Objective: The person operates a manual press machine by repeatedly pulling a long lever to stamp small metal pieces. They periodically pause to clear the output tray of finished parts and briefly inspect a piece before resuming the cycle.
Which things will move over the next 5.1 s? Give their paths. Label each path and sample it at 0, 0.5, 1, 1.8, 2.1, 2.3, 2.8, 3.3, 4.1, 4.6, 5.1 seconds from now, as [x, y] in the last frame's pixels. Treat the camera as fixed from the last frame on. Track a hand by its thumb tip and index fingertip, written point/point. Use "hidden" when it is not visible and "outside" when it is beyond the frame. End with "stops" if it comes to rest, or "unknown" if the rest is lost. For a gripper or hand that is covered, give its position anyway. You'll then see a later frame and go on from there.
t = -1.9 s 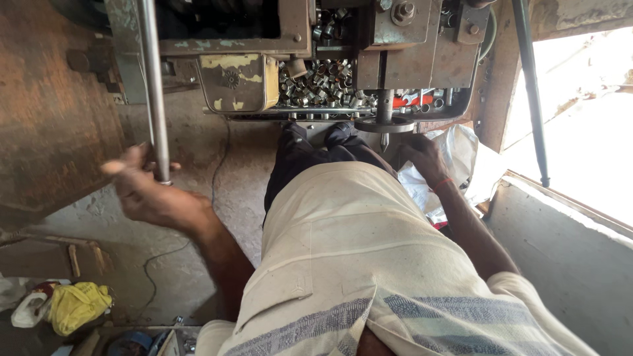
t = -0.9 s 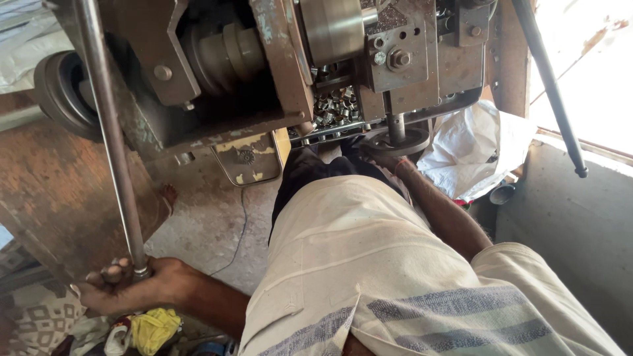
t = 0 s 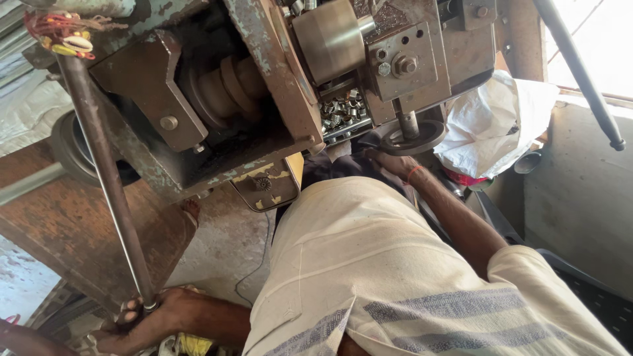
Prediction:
right hand: [368, 151]/[375, 164] [418, 140]/[412, 136] [438, 146]/[435, 140] [442, 132]/[419, 154] [453, 125]/[428, 152] [457, 123]/[440, 153] [414, 143]/[407, 161] [407, 165]/[397, 161] [417, 154]/[408, 147] [433, 132]/[415, 155] [452, 120]/[435, 152]

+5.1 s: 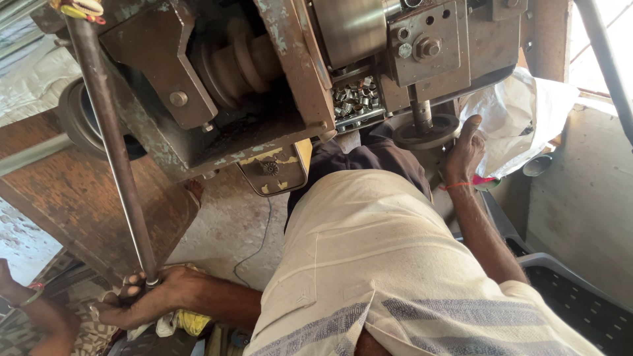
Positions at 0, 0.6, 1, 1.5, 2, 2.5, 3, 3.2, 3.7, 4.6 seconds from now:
left hand: [100, 315]/[114, 296] [98, 314]/[113, 295] [99, 312]/[115, 295] [98, 317]/[113, 298] [93, 321]/[106, 298] [95, 320]/[100, 296] [96, 312]/[106, 294] [99, 318]/[99, 295] [106, 310]/[123, 293] [97, 319]/[98, 297]
right hand: [477, 119]/[454, 150] [399, 145]/[402, 141] [405, 158]/[404, 157] [412, 152]/[410, 150] [432, 141]/[420, 159] [477, 119]/[452, 149] [395, 146]/[399, 143] [435, 141]/[427, 139] [416, 144]/[416, 136] [469, 123]/[443, 137]

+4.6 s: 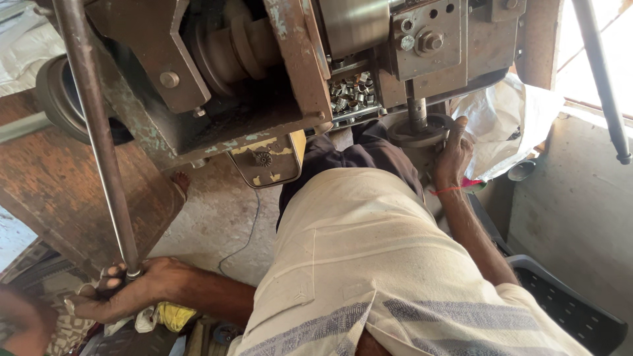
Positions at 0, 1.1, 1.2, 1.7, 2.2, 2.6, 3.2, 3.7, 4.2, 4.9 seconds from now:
left hand: [78, 310]/[79, 287] [76, 309]/[91, 290] [83, 307]/[91, 288] [77, 307]/[88, 287] [80, 307]/[84, 288] [79, 310]/[93, 288] [81, 309]/[81, 288] [90, 306]/[102, 285] [81, 309]/[85, 287] [77, 307]/[90, 284]
right hand: [466, 120]/[439, 134] [420, 154]/[407, 154] [404, 159]/[396, 155] [408, 152]/[402, 147] [439, 135]/[423, 151] [473, 116]/[443, 141] [418, 141]/[418, 136] [414, 142]/[415, 132] [421, 133]/[420, 136] [469, 120]/[440, 140]

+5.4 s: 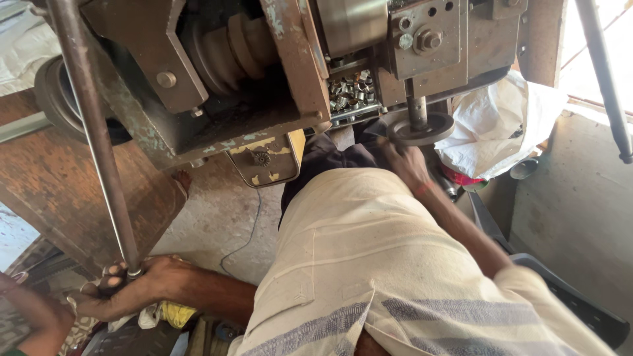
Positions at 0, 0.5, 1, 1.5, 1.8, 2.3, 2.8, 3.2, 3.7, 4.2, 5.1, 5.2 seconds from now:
long steel lever: [98, 133] [96, 131] [98, 136] [93, 133] [91, 129] [98, 130] [89, 131] [94, 133] [90, 129] [88, 129] [92, 120] [89, 119]
right hand: [392, 141]/[387, 140] [402, 150]/[398, 144] [407, 146]/[398, 143] [434, 126]/[419, 146] [468, 109]/[440, 136] [417, 132]/[408, 148] [404, 156]/[400, 155] [399, 141]/[399, 137] [397, 134]/[395, 140] [469, 108]/[439, 132] [447, 120]/[428, 145] [422, 126]/[410, 145]

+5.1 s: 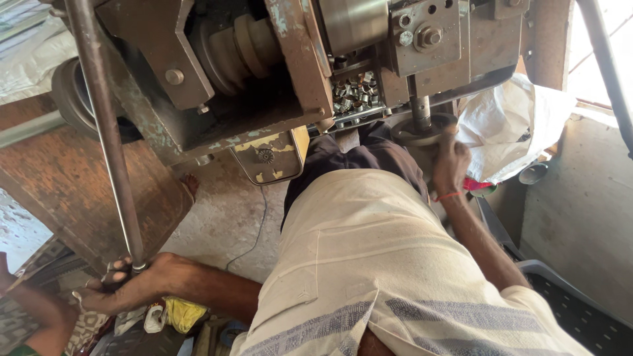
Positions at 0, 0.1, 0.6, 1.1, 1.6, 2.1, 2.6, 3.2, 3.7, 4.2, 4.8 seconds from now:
left hand: [79, 303]/[92, 280] [81, 303]/[90, 281] [81, 306]/[97, 285] [84, 305]/[94, 284] [84, 308]/[95, 289] [89, 301]/[106, 284] [82, 302]/[94, 282] [87, 299]/[106, 283] [91, 305]/[96, 284] [85, 302]/[103, 286] [93, 298]/[110, 282]
right hand: [449, 126]/[431, 151] [424, 132]/[413, 152] [480, 114]/[451, 144] [462, 126]/[441, 148] [426, 151]/[417, 149] [401, 148]/[396, 140] [401, 140]/[400, 145] [466, 115]/[435, 135] [480, 108]/[448, 131] [417, 135]/[414, 134] [411, 142]/[411, 132]

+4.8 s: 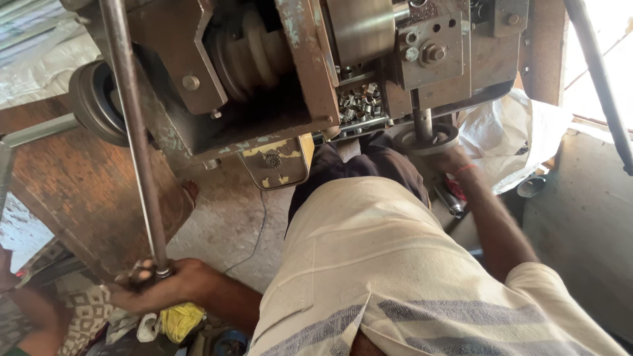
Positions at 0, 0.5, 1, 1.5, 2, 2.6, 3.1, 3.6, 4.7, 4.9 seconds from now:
long steel lever: [136, 133] [131, 137] [127, 137] [145, 136] [139, 142] [162, 147] [191, 156] [188, 187] [173, 142] [179, 139]
round metal handwheel: [425, 138] [428, 140] [427, 137] [430, 144] [421, 139] [419, 140] [428, 139] [426, 143] [427, 161] [427, 161]
left hand: [106, 297]/[124, 282] [95, 301]/[111, 282] [98, 300]/[111, 280] [97, 297]/[115, 279] [96, 293]/[113, 276] [151, 283]/[159, 269] [225, 247]/[217, 236] [234, 255]/[215, 239] [226, 240]/[221, 213] [231, 238]/[228, 212]
right hand: [419, 154]/[419, 144] [415, 146]/[415, 147] [472, 122]/[447, 144] [407, 155]/[403, 163] [403, 166]/[398, 163] [425, 148]/[421, 145] [427, 147]/[420, 143] [430, 151]/[430, 144] [498, 86]/[505, 86] [492, 89]/[503, 85]

